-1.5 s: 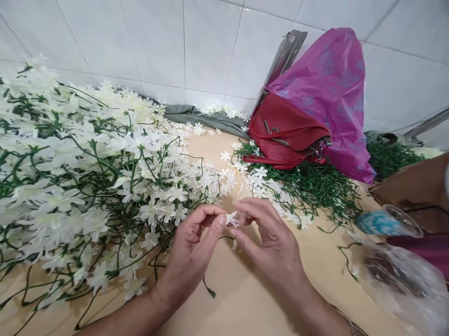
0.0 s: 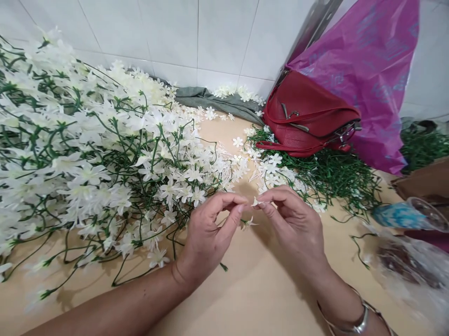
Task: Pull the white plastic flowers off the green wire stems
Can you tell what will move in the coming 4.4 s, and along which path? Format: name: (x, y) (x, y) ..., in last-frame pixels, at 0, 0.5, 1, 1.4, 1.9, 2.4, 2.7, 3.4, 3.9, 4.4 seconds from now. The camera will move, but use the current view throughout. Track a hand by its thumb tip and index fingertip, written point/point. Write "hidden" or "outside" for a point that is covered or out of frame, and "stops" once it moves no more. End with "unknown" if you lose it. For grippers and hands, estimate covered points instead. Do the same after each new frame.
green branched wire stem: (226, 229) (233, 223) (228, 216) (225, 214) (230, 211) (254, 269) (232, 246) stops
small white plastic flower: (256, 203) (279, 193) (285, 187) (277, 192) (280, 192) (281, 191) (271, 206) (255, 216) (248, 214) (250, 211)
left hand: (241, 206)/(246, 204) (243, 218)/(256, 212) (229, 264)/(241, 265) (220, 256)/(228, 258) (238, 262)/(242, 252) (276, 282)/(285, 283) (247, 225)/(247, 224) (246, 220)/(247, 221) (241, 218)/(242, 222) (244, 217)/(246, 220)
right hand: (262, 200)/(258, 202) (276, 190)/(277, 192) (282, 186)/(284, 188) (271, 189)/(276, 190) (273, 189)/(278, 189) (278, 188)/(280, 189) (271, 206)/(271, 204) (253, 214)/(258, 214) (248, 214)/(255, 219) (249, 211)/(250, 210)

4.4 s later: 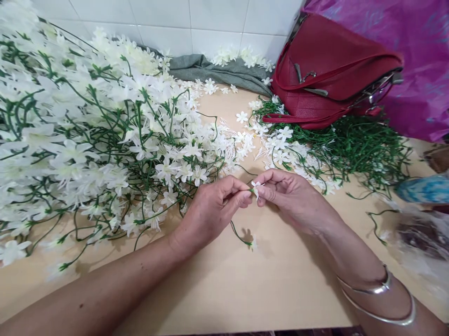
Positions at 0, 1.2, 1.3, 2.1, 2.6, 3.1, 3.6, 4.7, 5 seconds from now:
green branched wire stem: (232, 224) (229, 224) (230, 224) (228, 222) (219, 242) (217, 223) (207, 228) hidden hidden
small white plastic flower: (255, 189) (255, 183) (255, 183) (247, 200) hidden hidden hidden hidden hidden
thin green forked wire stem: (248, 172) (248, 172) (248, 172) (246, 172) (265, 156) (251, 191) (227, 207) hidden hidden
left hand: (248, 195)/(250, 198) (243, 189)/(248, 194) (243, 190)/(247, 194) (231, 201)/(252, 198) (262, 234)/(263, 234) (219, 197)/(234, 199) (293, 262)/(291, 257) (256, 179)/(260, 176) (248, 175)/(250, 176)
right hand: (254, 189)/(255, 188) (268, 173)/(265, 182) (272, 170)/(269, 181) (258, 179)/(253, 173) (275, 167)/(276, 171) (263, 181)/(261, 182) (260, 196)/(251, 205) (261, 176)/(267, 174) (280, 164)/(281, 164)

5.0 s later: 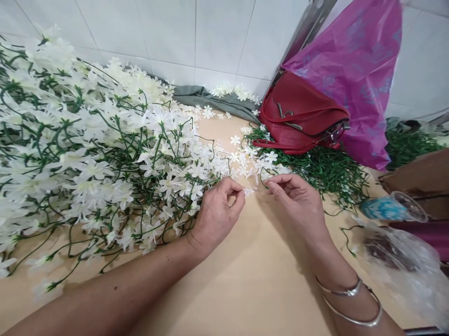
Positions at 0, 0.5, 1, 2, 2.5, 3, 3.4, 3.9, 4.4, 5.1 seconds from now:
small white plastic flower: (248, 191) (246, 187) (242, 184) (253, 184) (240, 166) (246, 166) (253, 163) hidden hidden hidden
left hand: (241, 193)/(244, 194) (242, 186)/(244, 190) (239, 180)/(241, 190) (248, 188)/(253, 189) (251, 199)/(249, 206) (249, 201)/(250, 207) (254, 206)/(256, 213) (252, 203)/(256, 206) (248, 196)/(253, 198) (249, 196)/(254, 195)
right hand: (268, 184)/(269, 184) (257, 181)/(254, 185) (252, 180)/(253, 179) (250, 186)/(253, 184) (241, 167)/(241, 170) (246, 167)/(247, 168) (251, 166)/(256, 167) (255, 167)/(254, 167) (241, 163)/(238, 164) (240, 163)/(239, 164)

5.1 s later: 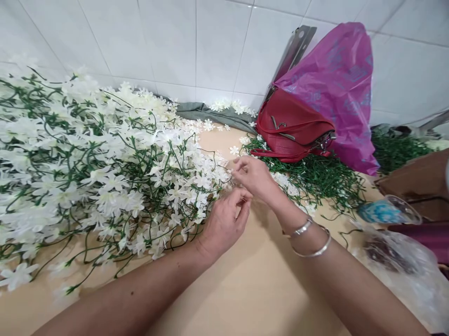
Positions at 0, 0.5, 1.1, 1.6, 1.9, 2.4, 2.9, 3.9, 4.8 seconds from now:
thin green forked wire stem: hidden hidden hidden (258, 206) (244, 200) (246, 217) (245, 213) (242, 214) (242, 215)
small white plastic flower: hidden hidden (257, 190) (269, 183) (282, 189) (271, 199) (262, 191) (252, 191) (256, 192)
left hand: (247, 202)/(251, 201) (245, 198)/(247, 193) (253, 199)/(250, 189) (250, 196)/(252, 195) (248, 194)/(252, 194) (253, 200)/(256, 197) (251, 199)/(254, 199) (247, 200)/(249, 206) (248, 199)/(252, 205)
right hand: (238, 172)/(237, 173) (258, 173)/(263, 174) (255, 191)/(262, 197) (266, 186)/(273, 187) (278, 186)/(284, 189) (273, 198)/(276, 201) (264, 192)/(269, 196) (253, 197)/(259, 201) (255, 194)/(256, 201)

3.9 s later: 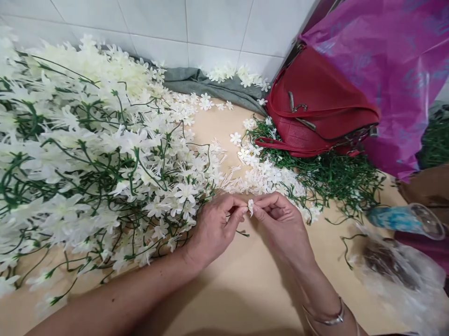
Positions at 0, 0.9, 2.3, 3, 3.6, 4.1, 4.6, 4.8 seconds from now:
thin green forked wire stem: (236, 226) (236, 228) (240, 253) (233, 247) stops
small white plastic flower: (250, 206) (255, 207) (261, 230) stops
small white plastic flower: hidden hidden (244, 171) (249, 190) (242, 198) stops
left hand: (243, 208)/(245, 215) (245, 208)/(249, 213) (247, 220)/(253, 221) (238, 202)/(240, 188) (236, 197)/(236, 196) (238, 197)/(237, 197) (240, 200)/(242, 200) (241, 200)/(243, 200)
right hand: (251, 206)/(257, 210) (254, 204)/(255, 209) (245, 174)/(248, 176) (248, 188)/(248, 191) (252, 201)/(256, 197) (244, 204)/(253, 200) (246, 201)/(257, 190) (247, 201)/(257, 190)

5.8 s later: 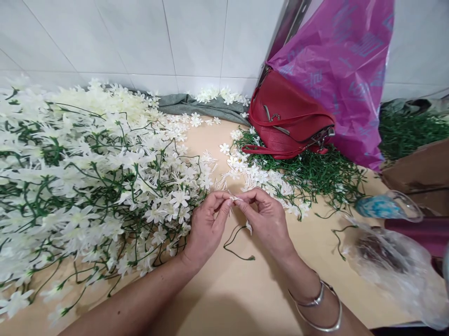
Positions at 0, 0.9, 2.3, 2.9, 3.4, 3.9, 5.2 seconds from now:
thin green forked wire stem: (227, 245) (227, 245) (257, 247) (233, 227) (233, 229) (233, 231) (236, 234)
small white plastic flower: (249, 227) (249, 227) (284, 246) (259, 240) (256, 238) (255, 239) (261, 237)
small white plastic flower: (234, 199) (269, 186) (275, 178) (251, 205) (246, 210) stops
left hand: (230, 201)/(232, 202) (239, 212)/(246, 211) (269, 256)/(270, 259) (241, 211)/(242, 211) (240, 212)/(239, 208) (240, 212)/(237, 212) (239, 213)/(240, 220)
right hand: (237, 199)/(236, 202) (267, 185)/(271, 188) (271, 181)/(277, 183) (251, 206)/(251, 208) (244, 209)/(248, 213) (242, 208)/(245, 214) (240, 210)/(246, 215)

